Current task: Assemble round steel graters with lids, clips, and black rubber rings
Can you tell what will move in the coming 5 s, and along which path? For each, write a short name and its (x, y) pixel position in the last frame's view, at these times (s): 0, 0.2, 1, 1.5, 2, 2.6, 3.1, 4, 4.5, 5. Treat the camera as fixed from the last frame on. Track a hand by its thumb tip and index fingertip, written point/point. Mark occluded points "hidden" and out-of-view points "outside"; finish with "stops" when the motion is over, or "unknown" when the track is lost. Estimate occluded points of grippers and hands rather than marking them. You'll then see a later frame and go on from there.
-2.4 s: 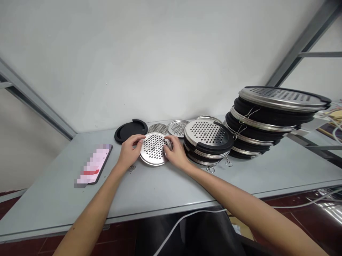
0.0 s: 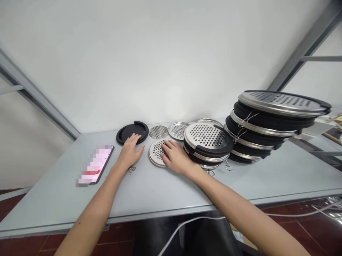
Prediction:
round perforated steel grater: (162, 153) (162, 153) (161, 154) (160, 156) (160, 156) (160, 156) (160, 155) (162, 140) (160, 147) (161, 151)
round black rubber cover: (133, 132) (132, 132) (136, 133) (145, 134) (137, 156) (142, 151) (131, 136) (145, 151) (148, 156) (147, 155)
left hand: (144, 144)/(143, 136) (142, 144)/(145, 138) (142, 140)/(143, 134) (124, 137)/(132, 132) (118, 140)/(130, 140) (138, 164)/(144, 152) (133, 142)/(132, 135) (145, 166)/(149, 157) (144, 165)/(147, 156) (147, 172)/(150, 146)
right hand: (162, 154)/(160, 148) (158, 157)/(157, 148) (155, 163)/(155, 146) (160, 147)/(163, 132) (163, 151)/(158, 151) (164, 149)/(158, 149) (154, 175)/(153, 149) (164, 146)/(161, 137) (157, 156)/(153, 149) (155, 166)/(151, 159)

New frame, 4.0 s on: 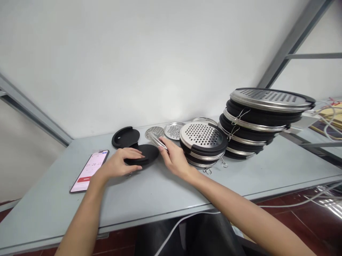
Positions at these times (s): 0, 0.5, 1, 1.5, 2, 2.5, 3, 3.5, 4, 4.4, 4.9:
round perforated steel grater: (158, 142) (156, 149) (157, 152) (156, 153) (154, 153) (153, 154) (153, 154) (151, 155) stops
round black rubber cover: (141, 154) (145, 159) (144, 158) (144, 158) (145, 158) stops
left hand: (142, 169)/(146, 160) (141, 169)/(144, 159) (144, 175)/(146, 149) (145, 174)/(146, 151) (145, 174)/(145, 149) (145, 174)/(145, 149) (147, 175)/(145, 148) (147, 175)/(146, 148) (145, 174)/(144, 145) (141, 171)/(140, 148) (140, 169)/(139, 152)
right hand: (160, 148)/(157, 138) (153, 159)/(149, 151) (153, 169)/(148, 162) (155, 157)/(153, 150) (157, 155)/(158, 146) (157, 155)/(156, 146) (156, 155)/(154, 146) (154, 156)/(152, 148) (156, 154)/(155, 144) (155, 158)/(156, 145) (154, 170)/(155, 146)

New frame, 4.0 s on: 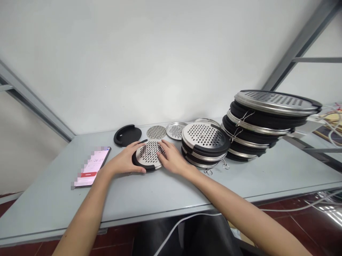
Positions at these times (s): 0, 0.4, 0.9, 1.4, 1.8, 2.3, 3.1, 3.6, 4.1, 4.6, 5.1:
left hand: (146, 172)/(145, 143) (142, 169)/(142, 146) (141, 167)/(140, 150) (143, 168)/(140, 140) (140, 167)/(139, 144) (143, 174)/(143, 140) (142, 174)/(142, 141) (142, 173)/(143, 141) (143, 173)/(145, 143) (147, 177)/(145, 144) (146, 174)/(144, 144)
right hand: (158, 152)/(157, 143) (157, 156)/(157, 144) (155, 168)/(156, 145) (152, 163)/(155, 143) (153, 161)/(158, 139) (156, 170)/(155, 143) stops

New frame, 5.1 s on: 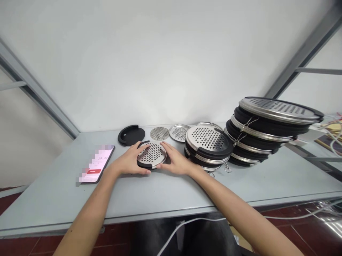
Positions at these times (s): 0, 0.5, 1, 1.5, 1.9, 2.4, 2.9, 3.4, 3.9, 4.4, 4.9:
round perforated steel grater: (152, 154) (152, 148) (157, 144) (156, 137) (156, 138) (153, 148) (152, 152) (157, 143) (162, 146) (161, 158) (161, 163)
round black rubber cover: (151, 156) (151, 151) (153, 146) (153, 142) (152, 143) (150, 149) (151, 154) (154, 147) (159, 149) (158, 156) (159, 161)
left hand: (149, 173)/(148, 144) (149, 160)/(142, 134) (145, 148)/(145, 141) (142, 143)/(141, 141) (140, 142)/(139, 138) (146, 151)/(146, 142) (150, 162)/(151, 146) (149, 154)/(143, 133) (157, 169)/(151, 133) (160, 182)/(159, 141) (160, 183)/(161, 144)
right hand: (156, 169)/(158, 143) (164, 157)/(156, 147) (164, 149)/(163, 139) (164, 150)/(167, 133) (165, 148)/(164, 137) (163, 152)/(159, 143) (162, 160)/(152, 151) (163, 151)/(160, 142) (168, 142)/(163, 138) (166, 144)/(164, 141) (164, 147)/(164, 148)

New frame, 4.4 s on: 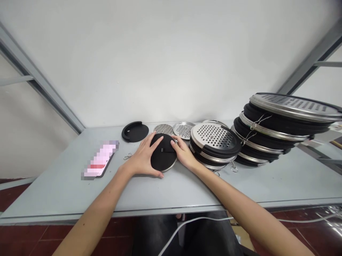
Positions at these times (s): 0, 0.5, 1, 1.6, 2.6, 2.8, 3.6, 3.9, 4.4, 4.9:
small metal wire clip: (128, 156) (128, 156) (128, 156) hidden (131, 151) (134, 148) (137, 149) (137, 149) (142, 136) (163, 147)
left hand: (163, 178)/(164, 137) (164, 179)/(165, 141) (165, 169)/(162, 136) (162, 160)/(162, 138) (133, 153)/(136, 149) (139, 149)/(140, 146) (137, 150)/(140, 143) (135, 150)/(139, 149) (141, 138)/(143, 135) (156, 148)/(159, 152)
right hand: (171, 141)/(168, 137) (169, 144)/(168, 145) (166, 151)/(164, 143) (166, 152)/(165, 141) (166, 153)/(164, 143) (165, 154)/(164, 143) (164, 156)/(163, 145) (164, 156)/(163, 145) (164, 154)/(163, 144) (165, 147)/(161, 148)

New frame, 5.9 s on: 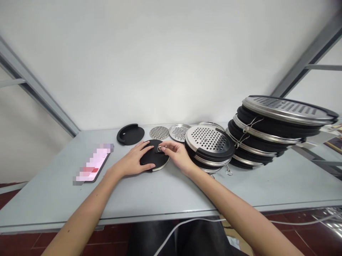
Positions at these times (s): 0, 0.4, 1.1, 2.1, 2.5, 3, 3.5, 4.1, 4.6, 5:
round perforated steel grater: (155, 159) (155, 158) (153, 159) (153, 158) (153, 159) (151, 159) (151, 164) (152, 165) (153, 158) (154, 164)
round black rubber cover: (154, 155) (154, 155) (152, 155) (151, 154) (151, 157) (150, 157) (150, 163) (152, 163) (152, 156) (153, 162)
small metal wire clip: (160, 149) (162, 148) (167, 153) (167, 152) (166, 151) hidden hidden (165, 149) (161, 148) (162, 149)
left hand: (153, 166)/(153, 146) (153, 164)/(154, 146) (153, 163)/(154, 146) (145, 149)/(147, 145) (139, 144)/(142, 140) (144, 147)/(147, 143) (141, 147)/(144, 145) (147, 180)/(152, 149) (149, 160)/(148, 145) (146, 152)/(148, 150)
right hand: (160, 148)/(159, 146) (163, 147)/(160, 145) (164, 148)/(159, 145) (165, 145)/(162, 146) (164, 145)/(162, 143) (160, 152)/(158, 153) (159, 150)/(157, 153) (164, 147)/(160, 144) (162, 150)/(161, 148) (163, 149)/(160, 148)

